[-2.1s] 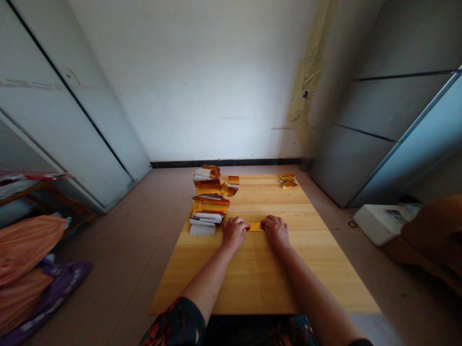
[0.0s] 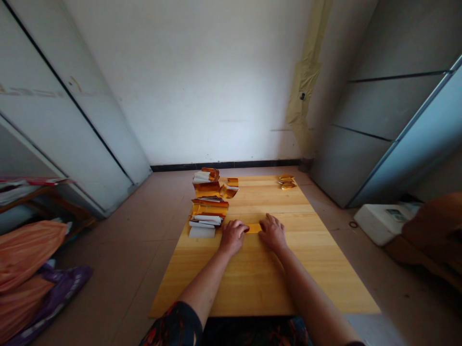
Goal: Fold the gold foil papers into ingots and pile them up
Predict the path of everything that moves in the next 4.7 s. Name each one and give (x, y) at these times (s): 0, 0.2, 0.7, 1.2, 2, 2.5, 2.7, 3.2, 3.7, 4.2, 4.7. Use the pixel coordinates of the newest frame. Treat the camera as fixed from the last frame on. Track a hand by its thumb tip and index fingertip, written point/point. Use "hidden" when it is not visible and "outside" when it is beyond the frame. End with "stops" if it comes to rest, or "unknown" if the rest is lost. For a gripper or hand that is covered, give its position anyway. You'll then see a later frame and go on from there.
left hand: (242, 232)/(249, 229) (240, 232)/(249, 224) (241, 233)/(246, 232) (245, 234)/(248, 236) (244, 229)/(246, 229) (243, 231)/(247, 227) (243, 230)/(248, 229) (247, 231)/(249, 233) (245, 235)/(250, 236) stops
right hand: (263, 233)/(260, 223) (262, 232)/(260, 224) (265, 232)/(261, 231) (264, 233)/(262, 235) (264, 228)/(265, 231) (265, 228)/(266, 231) (265, 229)/(266, 231) (262, 228)/(261, 226) (262, 229)/(260, 229) (252, 232)/(259, 228) (265, 232)/(263, 230)

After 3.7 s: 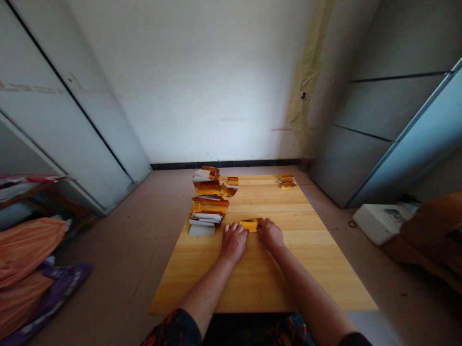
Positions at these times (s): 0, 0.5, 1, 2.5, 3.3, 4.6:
left hand: (245, 234)/(249, 235) (243, 236)/(248, 237) (244, 237)/(247, 237) (240, 230)/(241, 229) (240, 230)/(241, 232) (242, 234)/(243, 229)
right hand: (262, 228)/(260, 228) (252, 231)/(259, 227) (264, 231)/(263, 229) (248, 227)/(252, 223) (268, 227)/(264, 225) (259, 231)/(256, 227)

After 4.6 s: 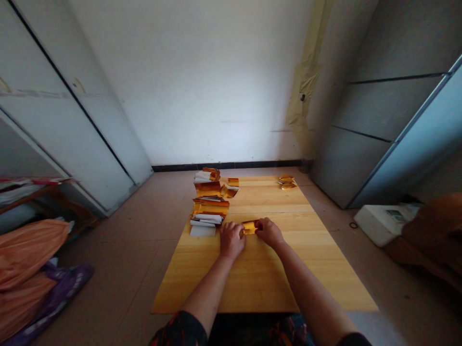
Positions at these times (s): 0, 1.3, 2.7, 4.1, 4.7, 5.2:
gold foil paper sheet: (250, 228) (255, 229) (256, 236) (254, 242) (257, 239) (257, 240)
left hand: (243, 234)/(244, 229) (243, 236)/(245, 228) (249, 238)/(250, 241) (245, 240)/(253, 235) (251, 241)/(254, 240) (248, 241)/(253, 233)
right hand: (260, 232)/(257, 228) (271, 232)/(265, 227) (265, 249)/(261, 241) (260, 239)/(255, 236) (266, 239)/(261, 235) (265, 237)/(262, 237)

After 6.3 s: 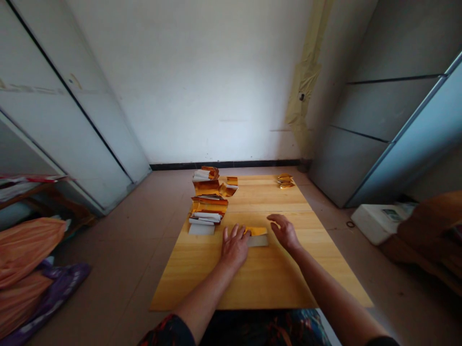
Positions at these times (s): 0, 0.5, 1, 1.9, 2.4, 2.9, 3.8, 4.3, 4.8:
left hand: (244, 240)/(251, 232) (244, 239)/(250, 231) (244, 242)/(251, 238) (242, 244)/(249, 234) (245, 249)/(248, 236) (246, 250)/(248, 237) (252, 241)/(257, 241) (258, 249)/(258, 240) (256, 242)/(258, 242)
right hand: (272, 222)/(266, 220) (257, 228)/(253, 229) (256, 230)/(253, 231) (251, 227)/(254, 227) (248, 225)/(254, 224) (255, 228)/(257, 224) (267, 230)/(266, 229) (265, 242)/(262, 241) (267, 240)/(262, 241)

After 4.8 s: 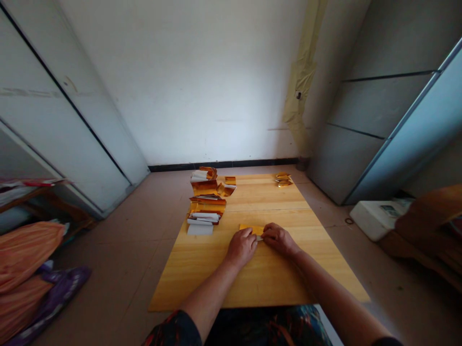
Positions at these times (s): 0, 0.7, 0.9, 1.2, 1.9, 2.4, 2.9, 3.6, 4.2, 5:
left hand: (254, 241)/(257, 241) (250, 243)/(257, 236) (252, 242)/(258, 242) (254, 241)/(257, 244) (250, 239)/(256, 240) (245, 239)/(254, 238) (244, 241)/(250, 242) (250, 234)/(251, 234) (246, 240)/(251, 240) (249, 238)/(250, 241)
right hand: (266, 238)/(261, 239) (260, 236)/(260, 235) (261, 236)/(261, 235) (263, 237)/(261, 235) (265, 236)/(260, 237) (256, 235)/(259, 233) (260, 237)/(260, 234) stops

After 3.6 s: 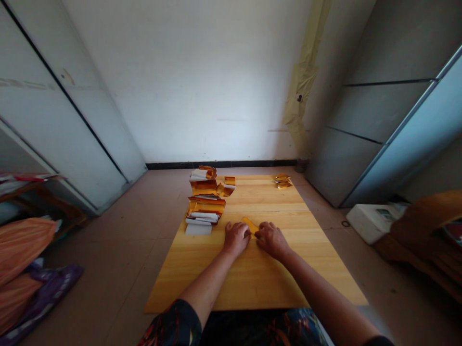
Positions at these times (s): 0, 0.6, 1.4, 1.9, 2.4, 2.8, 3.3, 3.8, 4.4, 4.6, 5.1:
left hand: (248, 235)/(250, 235) (245, 241)/(250, 241) (248, 239)/(248, 243) (244, 242)/(249, 244) (241, 243)/(250, 240) (241, 246)/(250, 241) (241, 249)/(250, 239) (242, 249)/(251, 241) (245, 246)/(249, 243) (248, 244)/(249, 244) (240, 234)/(245, 237)
right hand: (259, 240)/(256, 239) (254, 241)/(252, 241) (256, 240)/(251, 240) (253, 238)/(251, 239) (252, 234)/(254, 236) (250, 234)/(254, 235) (251, 232)/(252, 232) (252, 232)/(254, 233) (254, 235)/(254, 233) (257, 232)/(254, 231) (253, 242)/(252, 243)

